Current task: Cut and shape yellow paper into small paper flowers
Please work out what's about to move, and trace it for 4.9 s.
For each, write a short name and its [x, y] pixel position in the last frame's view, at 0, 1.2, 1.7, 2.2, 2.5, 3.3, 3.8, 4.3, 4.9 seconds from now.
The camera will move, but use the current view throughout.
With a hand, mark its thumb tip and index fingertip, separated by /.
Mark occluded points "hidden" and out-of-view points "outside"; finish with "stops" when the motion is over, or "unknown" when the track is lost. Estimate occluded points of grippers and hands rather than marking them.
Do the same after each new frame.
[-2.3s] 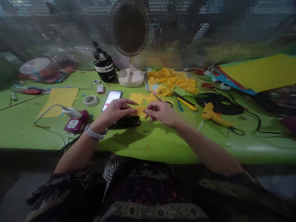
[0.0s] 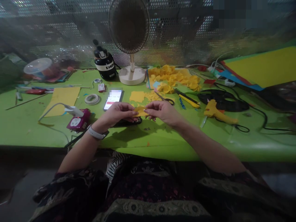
yellow paper flower: [141, 112] [148, 110] [145, 112] [142, 115] [141, 119] [141, 118] [141, 117] stops
left hand: [139, 113]/[135, 112] [131, 122]/[131, 112] [130, 122]/[131, 113] [130, 122]/[130, 114] [131, 122]/[130, 113] [138, 100]/[136, 105] [137, 106]/[136, 109] [139, 105]/[137, 112] [140, 111]/[143, 110]
right hand: [142, 112]/[144, 111] [149, 111]/[151, 110] [146, 114]/[147, 113] [142, 114]/[142, 115] [141, 118]/[141, 117] [141, 118]/[141, 116] [141, 118]/[140, 114] stops

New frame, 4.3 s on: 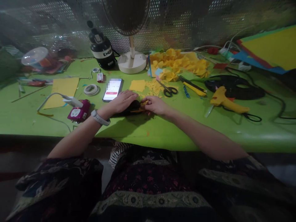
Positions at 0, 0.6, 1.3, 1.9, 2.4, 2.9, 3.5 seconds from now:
left hand: [138, 95]/[137, 102] [140, 101]/[144, 100] stops

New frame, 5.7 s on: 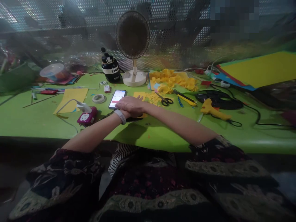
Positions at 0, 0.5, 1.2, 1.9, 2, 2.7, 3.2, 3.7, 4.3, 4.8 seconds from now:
yellow paper flower: [144, 115] [144, 115] [144, 115] [145, 108] [152, 99] [157, 92] [151, 98] stops
black stapler: [132, 117] [131, 116] [131, 115] [131, 113] [132, 113] [146, 117] stops

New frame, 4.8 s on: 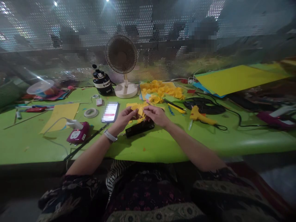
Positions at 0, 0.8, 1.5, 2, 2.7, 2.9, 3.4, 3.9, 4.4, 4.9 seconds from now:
yellow paper flower: [141, 112] [142, 114] [143, 115] [142, 116] [140, 118] [140, 118] [142, 115] [141, 114] stops
left hand: [138, 110]/[138, 111] [141, 113]/[140, 116] [142, 115]/[140, 119] [142, 115]/[139, 120] [143, 123]/[141, 120] [143, 124]/[141, 120] [141, 117]/[140, 119] [139, 113]/[138, 114] [137, 114]/[139, 108] [137, 116]/[140, 112]
right hand: [142, 112]/[142, 112] [144, 116]/[141, 114] [144, 117]/[141, 113] [143, 117]/[142, 112] [142, 120]/[139, 115] [140, 120]/[137, 114] [145, 111]/[138, 107] [144, 115]/[139, 107] [142, 116]/[140, 103] [144, 114]/[142, 104]

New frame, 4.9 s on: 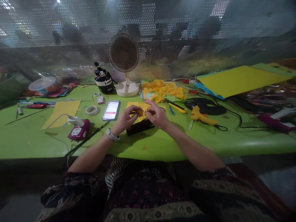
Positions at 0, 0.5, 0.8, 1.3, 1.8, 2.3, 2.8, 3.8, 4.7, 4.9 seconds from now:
yellow paper flower: [143, 111] [143, 110] [142, 109] [140, 109] [140, 108] [139, 107] [140, 107] [142, 108] stops
left hand: [138, 114]/[141, 110] [140, 115]/[142, 109] [140, 112]/[138, 105] [141, 111]/[139, 105] [141, 111]/[139, 103] [139, 109]/[137, 101] [138, 108]/[137, 102] [141, 112]/[140, 107] [135, 106]/[136, 102] [136, 106]/[136, 102]
right hand: [145, 113]/[143, 102] [145, 113]/[143, 102] [145, 112]/[142, 103] [145, 111]/[140, 108] [145, 112]/[140, 109] [139, 119]/[136, 108] [143, 114]/[139, 104] [145, 111]/[143, 111] [146, 108]/[147, 109] [146, 109]/[146, 110]

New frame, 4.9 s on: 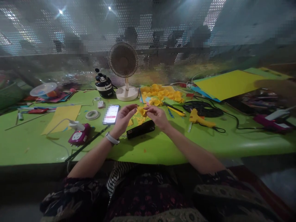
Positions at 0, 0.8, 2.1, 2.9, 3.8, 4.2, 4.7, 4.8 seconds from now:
left hand: [136, 110]/[136, 105] [136, 110]/[137, 106] [138, 112]/[137, 110] [139, 114]/[138, 112] [136, 115]/[140, 112] [135, 116]/[140, 113] [136, 117]/[138, 115] [136, 117]/[138, 115]
right hand: [146, 113]/[146, 113] [146, 113]/[146, 113] [151, 107]/[149, 107] [149, 109]/[148, 109] [145, 113]/[141, 113] stops

